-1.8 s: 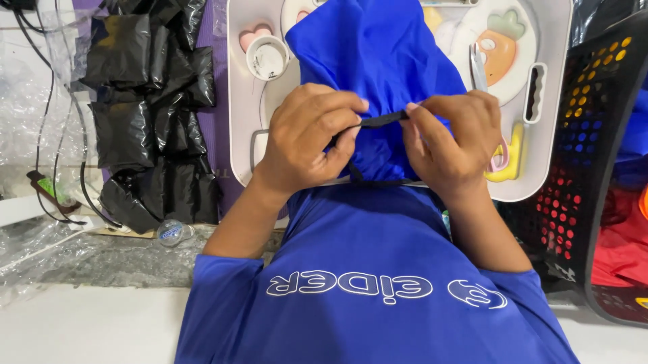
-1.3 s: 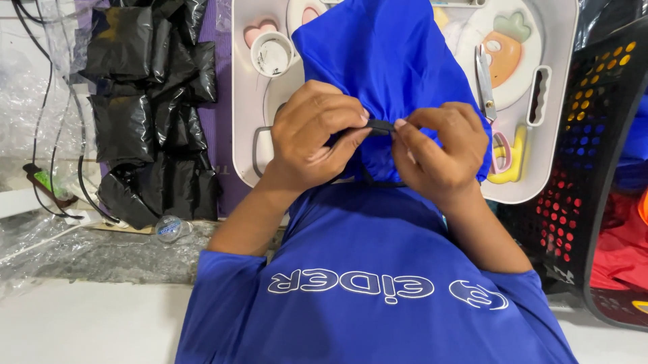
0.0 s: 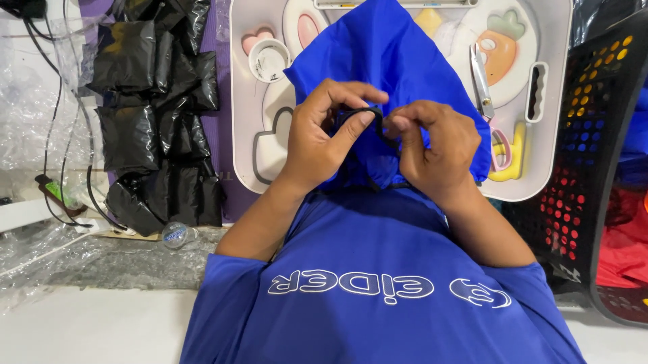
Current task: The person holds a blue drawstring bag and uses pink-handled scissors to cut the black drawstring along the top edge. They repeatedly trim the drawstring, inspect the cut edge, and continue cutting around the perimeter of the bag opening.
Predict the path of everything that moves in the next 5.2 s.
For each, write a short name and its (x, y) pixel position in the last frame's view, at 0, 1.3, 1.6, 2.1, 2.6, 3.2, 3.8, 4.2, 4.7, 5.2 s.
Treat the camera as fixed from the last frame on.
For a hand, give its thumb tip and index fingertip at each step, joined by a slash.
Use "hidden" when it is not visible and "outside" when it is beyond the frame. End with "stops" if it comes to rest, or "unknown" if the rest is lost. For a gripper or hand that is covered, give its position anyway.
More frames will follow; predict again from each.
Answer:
blue fabric bag with black trim: (387, 89) (402, 105) (398, 104) (393, 116) (386, 112) (377, 112) (379, 115) (376, 111) (372, 110) (369, 112)
pink-handled scissors: (486, 108) (487, 106) (492, 102) (561, 95) (444, 141) (415, 143) (431, 135) (413, 152) (398, 157) (401, 155)
left hand: (373, 113)/(364, 111) (361, 91)/(354, 88) (362, 95)/(355, 91) (351, 97)/(346, 91) (349, 88)/(344, 83) (355, 87)/(346, 81) (359, 92)/(352, 86) (345, 83)/(337, 80) (335, 85)/(328, 86) (335, 90)/(326, 93)
right hand: (401, 111)/(397, 122) (477, 153)/(496, 141) (489, 147)/(503, 141) (539, 146)/(554, 135) (416, 199)/(458, 166) (410, 184)/(433, 163) (429, 174)/(442, 163) (412, 220)/(424, 192) (403, 218)/(410, 191) (407, 213)/(415, 191)

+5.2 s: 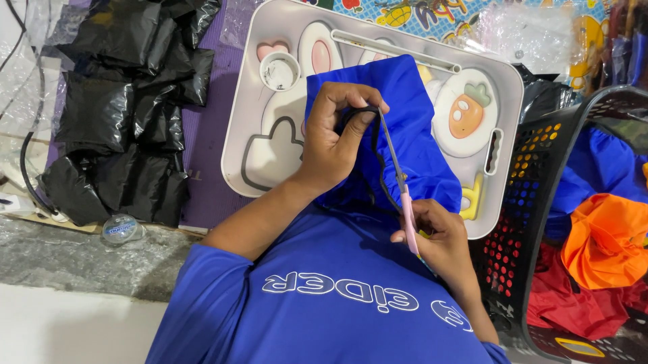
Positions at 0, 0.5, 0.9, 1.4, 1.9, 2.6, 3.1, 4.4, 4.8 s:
blue fabric bag with black trim: (397, 131) (390, 134) (396, 134) (395, 134) (392, 135) (389, 134) (394, 134) (374, 147) (378, 141)
pink-handled scissors: (402, 178) (411, 179) (406, 181) (404, 181) (401, 184) (417, 179) (402, 176) (405, 171) (443, 169)
left hand: (372, 107)/(364, 108) (369, 108)/(362, 111) (369, 111)/(364, 115) (363, 112)/(357, 119) (364, 112)/(361, 119) (364, 110)/(358, 117) (364, 111)/(356, 113) (368, 117)/(362, 109) (375, 120)/(368, 112)
right hand: (393, 233)/(403, 215) (399, 240)/(407, 216) (395, 243)/(408, 219) (396, 237)/(409, 214) (392, 242)/(402, 218) (396, 238)/(409, 213) (386, 229)/(406, 204) (391, 220)/(413, 198) (409, 217)/(433, 200)

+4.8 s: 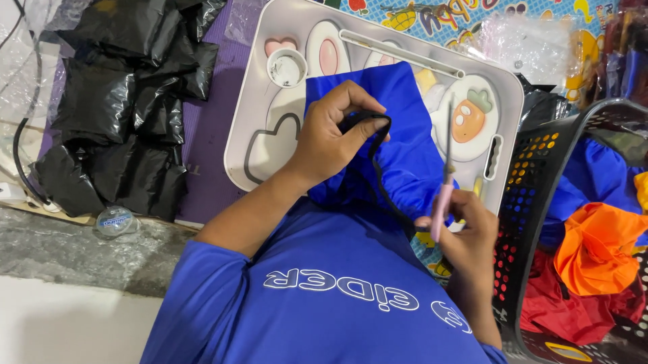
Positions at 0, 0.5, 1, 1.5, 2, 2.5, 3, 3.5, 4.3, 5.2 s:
blue fabric bag with black trim: (390, 140) (382, 141) (379, 140) (381, 136) (377, 139) (377, 137) (368, 143) (364, 144) (368, 136) (370, 135)
pink-handled scissors: (449, 172) (447, 176) (446, 177) (477, 178) (446, 181) (459, 176) (457, 172) (453, 170) (443, 154) (410, 185)
left hand: (388, 119)/(382, 111) (378, 122)/(370, 113) (367, 118)/(373, 117) (378, 119)/(368, 125) (370, 115)/(369, 130) (382, 116)/(376, 115) (383, 120)/(373, 126) (380, 127)/(375, 125) (379, 105)/(385, 103) (381, 103)/(383, 91)
right hand: (413, 218)/(437, 202) (466, 218)/(473, 209) (477, 221)/(473, 208) (452, 227)/(490, 211) (451, 212)/(473, 216) (455, 214)/(482, 208) (481, 221)/(480, 207) (489, 205)/(486, 201) (462, 203)/(462, 188) (439, 255)/(414, 232)

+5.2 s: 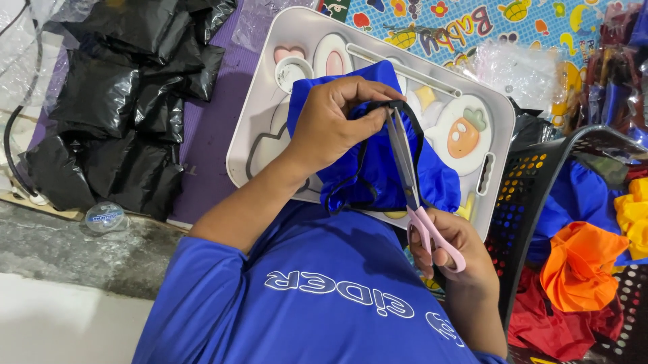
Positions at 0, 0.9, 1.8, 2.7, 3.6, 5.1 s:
pink-handled scissors: (411, 192) (409, 187) (429, 172) (434, 169) (452, 168) (422, 180)
left hand: (389, 112)/(392, 101) (389, 111)/(393, 100) (381, 104)/(378, 104) (381, 112)/(380, 111) (374, 120)/(375, 115) (377, 123)/(386, 118)
right hand: (438, 261)/(413, 239) (429, 252)/(412, 232) (422, 214)/(441, 201) (447, 214)/(450, 200) (486, 198)/(483, 203) (414, 236)/(423, 211)

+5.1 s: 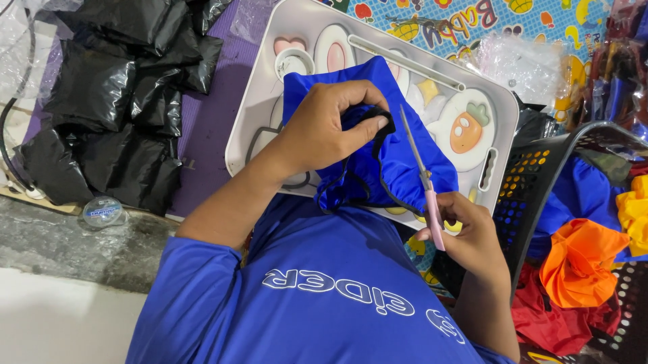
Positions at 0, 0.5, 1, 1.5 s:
pink-handled scissors: (425, 177) (420, 178) (419, 176) (412, 180)

